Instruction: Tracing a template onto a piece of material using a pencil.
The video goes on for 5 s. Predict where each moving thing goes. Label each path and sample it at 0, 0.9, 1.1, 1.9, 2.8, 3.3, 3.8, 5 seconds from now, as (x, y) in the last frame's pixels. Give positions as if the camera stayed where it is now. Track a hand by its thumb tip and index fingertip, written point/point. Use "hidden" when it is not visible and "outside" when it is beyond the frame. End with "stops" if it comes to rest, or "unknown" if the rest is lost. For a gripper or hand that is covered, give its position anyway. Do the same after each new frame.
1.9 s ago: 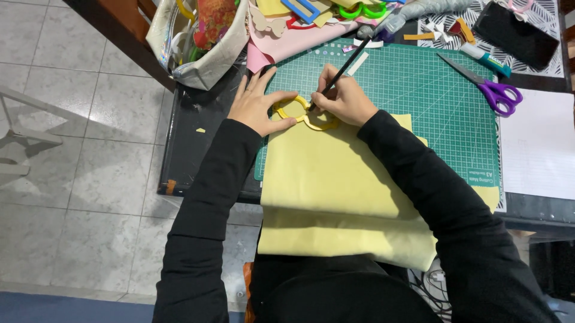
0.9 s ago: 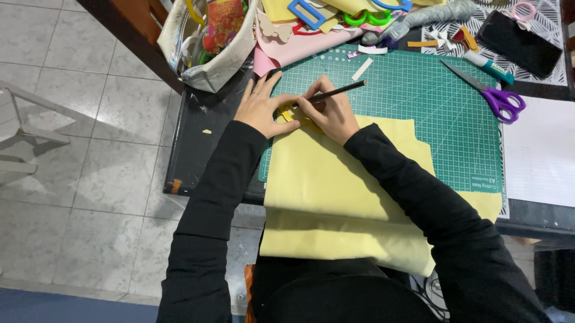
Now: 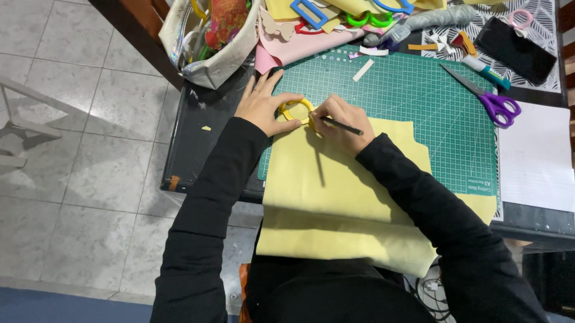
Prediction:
black pencil: (340, 125) (364, 95) (368, 108) (366, 115) (358, 112) (366, 85) (356, 127) (379, 153)
yellow plastic bow template: (309, 116) (312, 116) (312, 116) (310, 115) (309, 116) (311, 116) (311, 115) (328, 138)
left hand: (301, 124)/(302, 98) (301, 124)/(303, 98) (301, 124)/(303, 98) (300, 123)/(302, 97) (300, 123)/(301, 97) (300, 123)/(302, 97) (299, 123)/(302, 97) (310, 184)/(311, 159)
right hand: (311, 116)/(318, 117) (334, 103)/(344, 101) (339, 112)/(347, 109) (340, 120)/(348, 118) (325, 117)/(337, 114) (343, 110)/(350, 104) (339, 121)/(341, 105) (359, 149)/(362, 134)

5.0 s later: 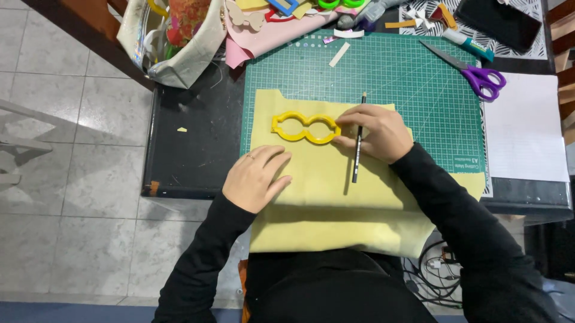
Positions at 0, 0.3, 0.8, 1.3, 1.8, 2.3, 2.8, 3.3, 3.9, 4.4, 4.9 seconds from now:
black pencil: (359, 138) (357, 137) (358, 137) (360, 135) (360, 136) (361, 135) (360, 133) (364, 132) (330, 93) (318, 111) (314, 115)
yellow plastic bow template: (305, 127) (305, 127) (305, 127) (306, 126) (306, 127) (307, 127) (307, 125) (306, 126) (299, 128) (293, 127) (289, 126)
left hand: (291, 177)/(290, 151) (288, 147)/(284, 120) (292, 140)/(281, 110) (292, 137)/(283, 110) (293, 139)/(285, 113) (293, 139)/(285, 113) (293, 138)/(285, 112) (293, 137)/(294, 111) (291, 139)/(292, 111) (289, 137)/(290, 110) (285, 138)/(290, 109)
right hand: (338, 136)/(340, 121) (336, 136)/(338, 123) (336, 137)/(339, 122) (337, 137)/(340, 122) (337, 137)/(340, 123) (339, 137)/(341, 123) (338, 135)/(341, 122) (345, 127)/(342, 114) (294, 110)/(305, 104) (287, 118)/(294, 114) (283, 121)/(290, 117)

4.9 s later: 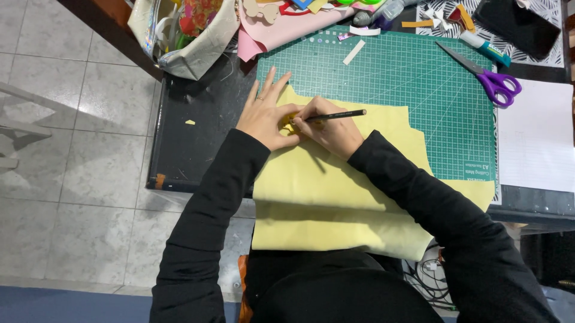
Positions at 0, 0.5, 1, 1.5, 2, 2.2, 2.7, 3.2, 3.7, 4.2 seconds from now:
black pencil: (329, 116) (334, 111) (343, 88) (353, 86) (338, 102) (338, 104) (342, 121) (352, 136) (363, 107) (376, 126)
yellow plastic bow template: (302, 126) (303, 127) (314, 128) (317, 126) (310, 127) (310, 127) (312, 127) (315, 127) stops
right hand: (298, 120)/(305, 116) (300, 122)/(308, 118) (317, 119)/(324, 112) (325, 115)/(333, 109) (304, 115)/(314, 110) (305, 118)/(313, 112) (316, 121)/(321, 117) (323, 127)/(331, 130) (329, 117)/(337, 115) (347, 123)/(353, 123)

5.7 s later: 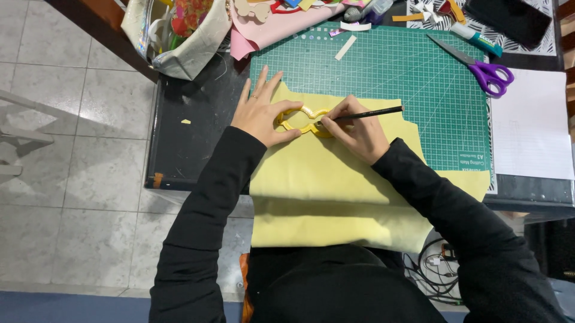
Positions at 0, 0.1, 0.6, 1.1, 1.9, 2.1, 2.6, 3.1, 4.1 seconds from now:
black pencil: (361, 115) (361, 114) (369, 84) (374, 98) (396, 53) outside outside outside outside
yellow plastic bow template: (313, 122) (312, 122) (312, 122) (313, 122) (345, 24) outside outside outside hidden
bundle of yellow fabric scraps: (305, 4) (305, 4) (305, 4) (305, 4) (305, 4) (305, 4) outside outside outside
left hand: (299, 134)/(301, 105) (299, 133)/(301, 105) (300, 133)/(300, 105) (300, 133)/(300, 105) (307, 139)/(283, 84) (305, 136)/(287, 90) (305, 135)/(290, 96) stops
right hand: (324, 122)/(333, 118) (325, 123)/(335, 118) (341, 114)/(350, 107) (357, 98)/(347, 95) (378, 38)/(383, 15) outside (333, 5)/outside outside outside

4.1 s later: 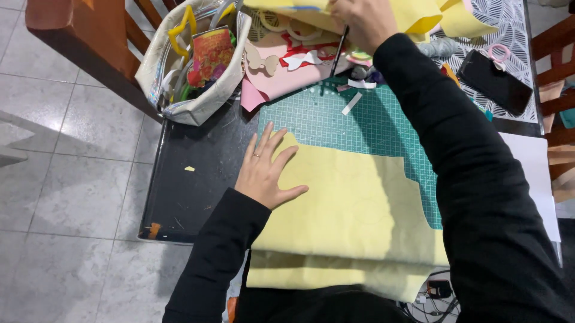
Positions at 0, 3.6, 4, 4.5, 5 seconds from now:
black pencil: (341, 43) (446, 116) (382, 212) (384, 211) (387, 212)
yellow plastic bow template: hidden (391, 76) (333, 188) (335, 190) (337, 191)
left hand: (306, 187)/(295, 148) (281, 157)/(281, 142) (319, 206)/(302, 154) (319, 202)/(310, 166) (318, 202)/(311, 172)
right hand: (335, 12)/(333, 11) (424, 87)/(446, 82) (359, 201)/(369, 185) (359, 204)/(373, 185) (362, 203)/(376, 186)

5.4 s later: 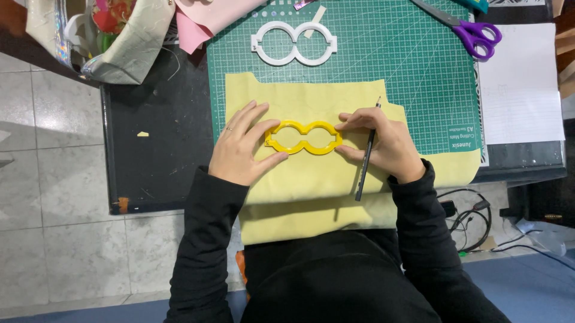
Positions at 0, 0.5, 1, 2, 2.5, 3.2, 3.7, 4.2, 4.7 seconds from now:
black pencil: (368, 149) (365, 149) (365, 149) (364, 150) (363, 149) (365, 150) (363, 149) (400, 148) (323, 103)
right hand: (338, 147)/(351, 120) (336, 144)/(348, 116) (337, 145)/(349, 119) (337, 145)/(348, 120) (336, 145)/(348, 121) (337, 145)/(348, 122) (337, 144)/(347, 122) (373, 130)/(352, 113) (282, 123)/(293, 113)

